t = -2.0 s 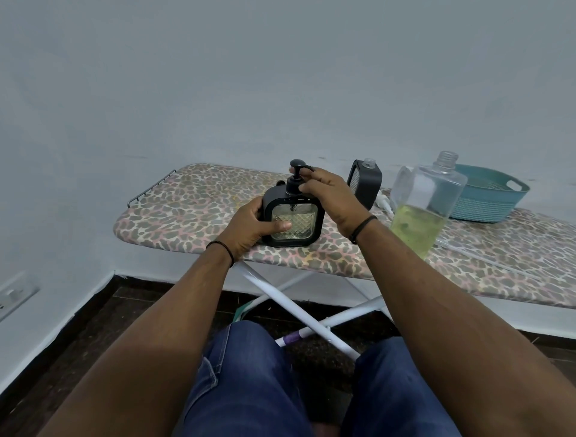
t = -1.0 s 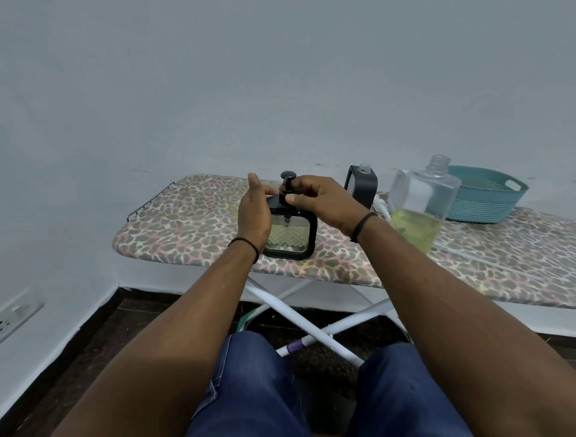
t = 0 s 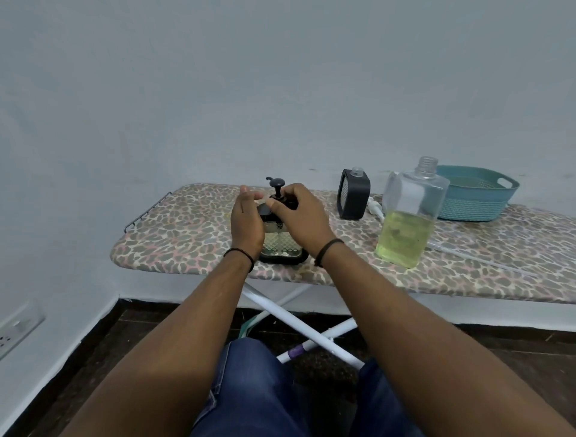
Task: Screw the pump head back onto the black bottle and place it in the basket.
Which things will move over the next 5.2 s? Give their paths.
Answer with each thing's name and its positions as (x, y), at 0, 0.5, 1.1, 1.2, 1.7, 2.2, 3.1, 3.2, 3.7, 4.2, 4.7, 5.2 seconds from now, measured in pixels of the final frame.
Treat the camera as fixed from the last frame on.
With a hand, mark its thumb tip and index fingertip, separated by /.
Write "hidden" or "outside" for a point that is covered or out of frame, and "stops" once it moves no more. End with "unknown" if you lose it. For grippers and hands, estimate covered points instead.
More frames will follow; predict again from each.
black square dispenser bottle: (282, 234) (278, 237) (281, 237) (279, 235) (282, 236) (284, 235) (283, 237) (284, 236) (285, 236) (286, 231) (437, 122) outside
black pump head: (277, 191) (281, 192) (280, 191) (277, 190) (281, 190) (281, 191) (280, 192) (280, 192) (279, 194) (286, 190) (458, 29) outside
left hand: (244, 188)/(267, 199) (245, 186)/(273, 200) (246, 188)/(272, 205) (245, 189)/(270, 206) (248, 188)/(273, 206) (250, 192)/(269, 210) (251, 199)/(268, 209) (252, 199)/(267, 210) (253, 200)/(266, 210) (244, 194)/(268, 211) (361, 41)/(372, 76) (512, 181)/(520, 180)
right hand: (267, 198)/(277, 198) (271, 201)/(273, 196) (274, 201)/(274, 197) (270, 201)/(272, 198) (275, 200)/(272, 201) (276, 204)/(278, 205) (271, 202)/(277, 205) (268, 199)/(277, 202) (275, 183)/(269, 183) (294, 230)/(295, 208) (448, 98)/(471, 95) outside

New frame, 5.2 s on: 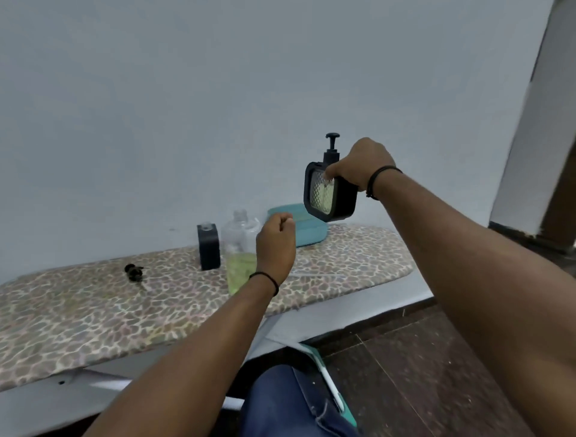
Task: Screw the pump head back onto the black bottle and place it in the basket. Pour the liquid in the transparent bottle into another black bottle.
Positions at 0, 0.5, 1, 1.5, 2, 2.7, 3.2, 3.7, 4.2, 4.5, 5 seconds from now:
black square dispenser bottle: (329, 191) (318, 193) (312, 211) (310, 223) (311, 225) (310, 215) stops
black pump head: (331, 149) (320, 163) (310, 185) (310, 200) (315, 202) (313, 195) (313, 198) stops
black square dispenser bottle: (209, 247) (209, 247) (209, 247) (209, 247) (209, 247) (209, 247) (209, 247) (209, 247) (209, 247) (207, 241) (173, 257)
left hand: (287, 220)/(294, 218) (298, 231)/(282, 211) (294, 235)/(286, 217) (292, 238)/(285, 216) (291, 241)/(286, 216) (302, 230)/(299, 212) (278, 252)/(275, 267) (176, 284)/(175, 296) (113, 272)/(121, 269) (121, 276)/(120, 277) (119, 274)/(112, 275)
right hand: (324, 174)/(344, 168) (316, 182)/(327, 182) (309, 200)/(316, 198) (306, 209)/(315, 209) (308, 211)/(324, 207) (307, 193)/(319, 203) (283, 202)/(295, 219) (239, 257)/(269, 248) (184, 262)/(213, 240) (195, 253)/(223, 237) (176, 266)/(188, 250)

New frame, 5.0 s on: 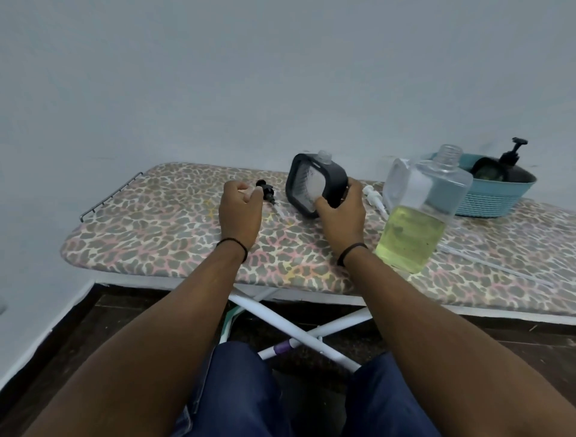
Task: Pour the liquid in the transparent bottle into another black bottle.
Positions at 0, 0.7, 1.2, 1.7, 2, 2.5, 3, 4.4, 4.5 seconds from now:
black square dispenser bottle: (316, 185) (283, 233) (282, 229) (320, 231) (323, 230) (323, 227) (313, 241) (289, 336) (289, 333)
large transparent bottle: (425, 211) (425, 211) (425, 211) (425, 211) (425, 211) (420, 212) (413, 238) (401, 366) (399, 364)
left hand: (257, 188)/(249, 187) (279, 244)/(268, 216) (279, 238)/(268, 212) (315, 245)/(304, 219) (320, 241)/(307, 217) (320, 236)/(306, 214) (310, 251)/(298, 227) (287, 347)/(286, 306) (284, 343)/(283, 304)
right hand: (319, 198)/(336, 181) (302, 241)/(307, 209) (299, 230)/(311, 207) (490, 178)/(486, 223) (438, 211)/(480, 190) (401, 207)/(433, 186) (398, 235)/(422, 203) (377, 384)/(392, 281) (376, 381)/(388, 289)

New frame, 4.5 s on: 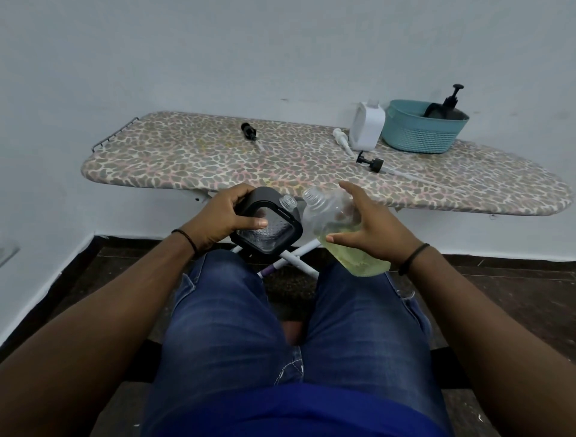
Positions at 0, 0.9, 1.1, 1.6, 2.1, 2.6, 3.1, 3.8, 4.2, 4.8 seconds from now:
large transparent bottle: (343, 232) (342, 234) (343, 234) (343, 224) (341, 225) (347, 217) (346, 206) stops
right hand: (326, 240)/(337, 184) (326, 241)/(331, 189) (328, 239)/(337, 189) (330, 229)/(336, 180) (329, 232)/(330, 180) (331, 224)/(326, 173) (330, 217)/(319, 166) stops

